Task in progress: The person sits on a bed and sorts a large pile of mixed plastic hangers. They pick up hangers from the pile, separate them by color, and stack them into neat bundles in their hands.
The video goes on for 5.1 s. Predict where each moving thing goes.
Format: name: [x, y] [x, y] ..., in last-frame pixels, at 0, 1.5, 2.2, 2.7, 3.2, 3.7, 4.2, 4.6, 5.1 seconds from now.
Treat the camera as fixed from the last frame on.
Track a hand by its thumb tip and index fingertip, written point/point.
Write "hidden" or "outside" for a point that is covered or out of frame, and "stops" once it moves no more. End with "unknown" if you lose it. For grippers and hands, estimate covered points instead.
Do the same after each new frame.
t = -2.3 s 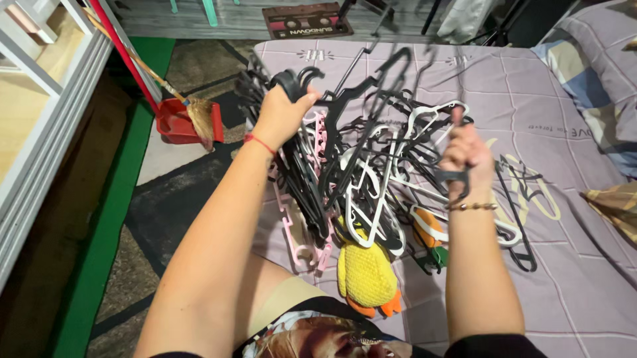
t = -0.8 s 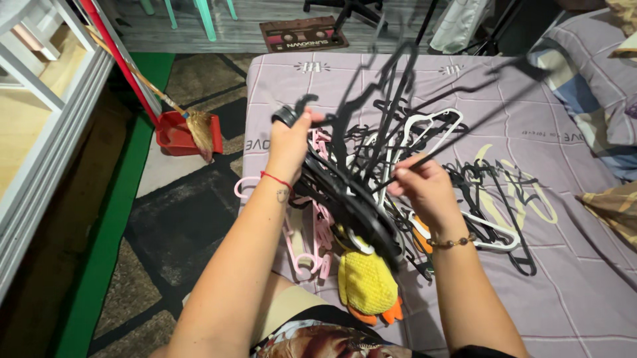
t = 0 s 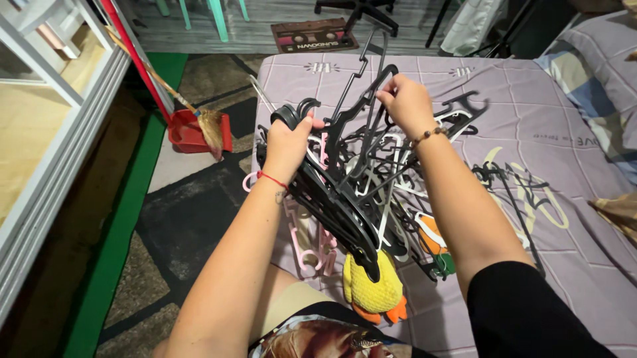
bundle of black hangers: [320, 189] [331, 203] [332, 216] [323, 196] [304, 180] [317, 175] [324, 181] stops
white hanger with metal hook: [274, 114] [234, 150] [247, 151] [232, 155] [213, 147] [240, 101] [247, 123] [246, 119] hidden
black plastic hanger: [368, 119] [347, 119] [364, 121] [461, 106] [495, 109] [349, 115] [337, 146] [334, 151] hidden
left hand: [310, 116]/[318, 123] [298, 126]/[308, 137] [318, 137]/[330, 148] [292, 126]/[302, 133] [276, 113]/[277, 124] [325, 128]/[318, 92] [319, 123]/[320, 109] [325, 134]/[322, 114] [344, 150]/[346, 110]
right hand: [378, 95]/[389, 92] [357, 81]/[358, 78] [376, 94]/[377, 89] [390, 76]/[389, 72] [558, 21]/[546, 35] [376, 88]/[374, 96] [336, 120]/[333, 115] [334, 126]/[331, 121] [343, 129]/[348, 132]

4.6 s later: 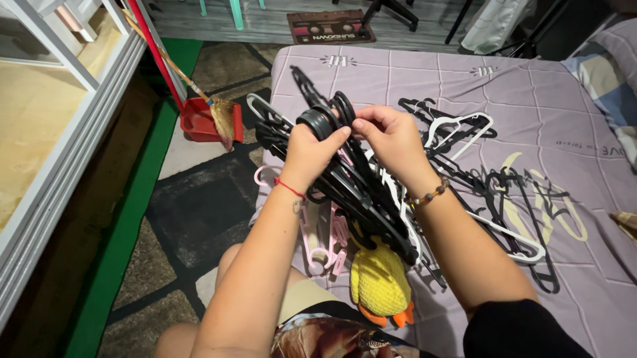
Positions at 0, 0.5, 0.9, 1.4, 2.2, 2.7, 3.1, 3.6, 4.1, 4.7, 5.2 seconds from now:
bundle of black hangers: [338, 179] [341, 180] [359, 184] [365, 151] [343, 173] [341, 178] [340, 180] [340, 175] [342, 178] [339, 172] [339, 169]
black plastic hanger: [527, 227] [527, 227] [527, 227] [527, 227] [512, 211] [552, 133] [461, 158] [461, 149] [478, 150] [360, 159] hidden
left hand: [346, 131]/[344, 110] [365, 148]/[370, 107] [369, 142]/[366, 102] [373, 128]/[364, 71] [348, 131]/[333, 105] [346, 142]/[340, 115] [340, 144]/[344, 126] [343, 144]/[349, 143] [343, 145]/[346, 144] [348, 145]/[352, 136] [346, 145]/[353, 133]
right hand: [356, 124]/[352, 118] [364, 126]/[369, 130] [407, 149]/[406, 156] [467, 206]/[498, 200] [488, 227]/[500, 226] [550, 171]/[552, 170] [467, 184]/[466, 185] [482, 164]/[481, 160] [474, 100]/[472, 108] [341, 134]/[343, 142] [335, 132]/[327, 131]

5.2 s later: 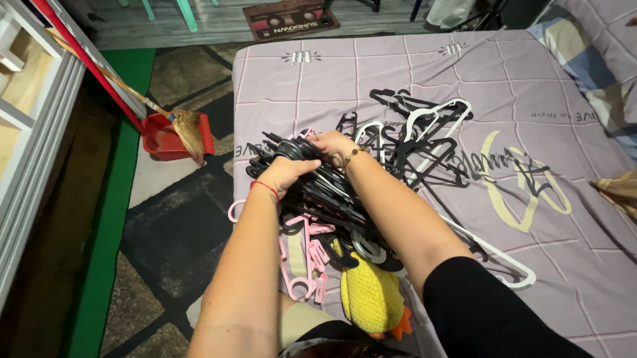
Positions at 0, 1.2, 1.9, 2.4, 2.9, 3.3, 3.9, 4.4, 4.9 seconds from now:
bundle of black hangers: [318, 184] [316, 194] [318, 189] [315, 192] [315, 189] [315, 197] stops
white notched hanger: [436, 127] [436, 127] [436, 127] [436, 127] [436, 127] [451, 143] [433, 145] [464, 140] [461, 150]
black plastic hanger: [430, 164] [414, 154] [354, 183] hidden hidden hidden hidden hidden hidden
black plastic hanger: hidden hidden [429, 172] [429, 172] [434, 165] [430, 169] [419, 181] [464, 155] [471, 163]
left hand: [320, 164]/[326, 148] [313, 169]/[316, 158] [315, 165]/[316, 151] [312, 164]/[315, 156] [314, 173]/[317, 160] stops
right hand: [308, 142]/[300, 142] [415, 162]/[422, 159] [362, 181]/[347, 165] [381, 155]/[377, 152] [417, 166]/[418, 167] [394, 155]/[396, 155] [426, 187]/[428, 190] [477, 154]/[480, 158] [485, 152]/[492, 149]

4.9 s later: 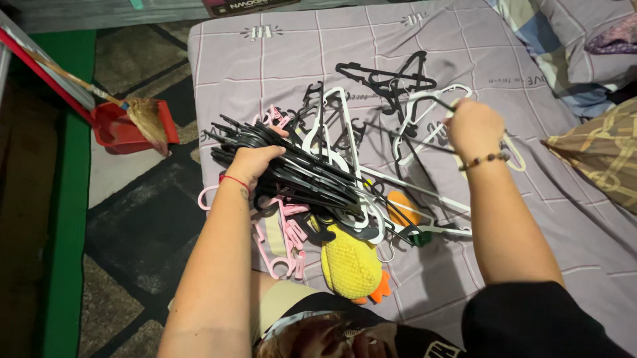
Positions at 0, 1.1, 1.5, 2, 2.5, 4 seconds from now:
white hanger with metal hook: hidden hidden hidden hidden [285, 157] [465, 150]
left hand: [282, 151]/[285, 136] [280, 150]/[284, 134] [276, 149]/[281, 130] [275, 152]/[280, 129] [277, 159]/[283, 126] [279, 148]/[260, 105]
right hand: [451, 118]/[457, 114] [352, 133]/[351, 129] [388, 163]/[396, 159] [382, 152]/[387, 146] [285, 161]/[288, 151] [501, 134]/[507, 135]

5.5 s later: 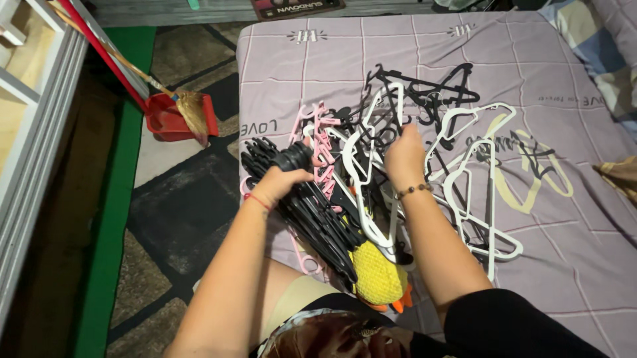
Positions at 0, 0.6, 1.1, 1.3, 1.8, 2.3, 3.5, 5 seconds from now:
bundle of black hangers: [304, 209] [308, 208] [263, 203] [219, 198] [230, 205] [268, 199] [310, 161] [294, 175]
pink clip hanger: [318, 164] [318, 164] [318, 164] [302, 162] [315, 170] [373, 151] [377, 179] [532, 233]
white plastic hanger: [373, 134] [362, 123] [464, 185] stops
black plastic hanger: hidden hidden hidden hidden hidden [325, 104] [286, 92] [288, 131]
left hand: [312, 176]/[315, 152] [306, 175]/[304, 142] [234, 168]/[249, 146] [170, 159]/[189, 114] [190, 179]/[204, 137] [244, 167]/[263, 147] [322, 117]/[326, 102] [293, 154]/[303, 139]
right hand: [399, 137]/[401, 131] [344, 132]/[346, 130] [349, 148]/[346, 133] [283, 193]/[292, 181] [315, 161]/[319, 150] [370, 138]/[375, 129] [381, 166]/[376, 156] [530, 206]/[552, 203]

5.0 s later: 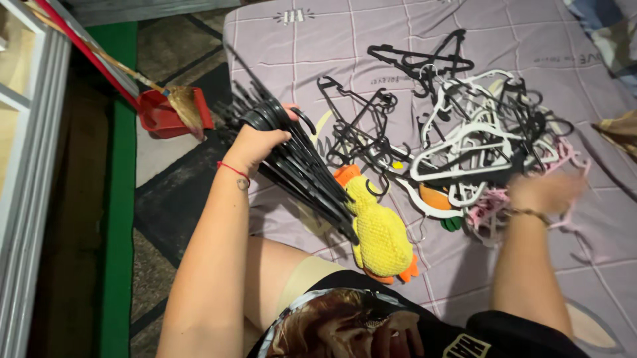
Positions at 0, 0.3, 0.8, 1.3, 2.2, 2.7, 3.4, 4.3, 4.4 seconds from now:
bundle of black hangers: [289, 159] [293, 165] [278, 177] [287, 172] [290, 181] [297, 178] [293, 178] [285, 183] [286, 186]
black plastic hanger: [279, 114] [280, 104] [293, 111] [352, 96] [325, 178] hidden hidden hidden hidden
black plastic hanger: [368, 149] [368, 149] [368, 149] [368, 149] [368, 149] [369, 138] [301, 143] hidden hidden
left hand: [286, 138]/[294, 121] [290, 144]/[299, 129] [271, 159]/[281, 137] [288, 147]/[296, 123] [298, 154]/[301, 127] [290, 151]/[290, 113] [280, 149]/[275, 103] [282, 161]/[279, 137] [279, 164]/[278, 141]
right hand: [529, 173]/[551, 167] [333, 128]/[316, 97] [303, 112]/[282, 99] [359, 102]/[358, 95] [307, 158]/[311, 162] [386, 141]/[390, 143] [353, 167]/[335, 151] [376, 145]/[375, 140] [374, 147]/[378, 137]

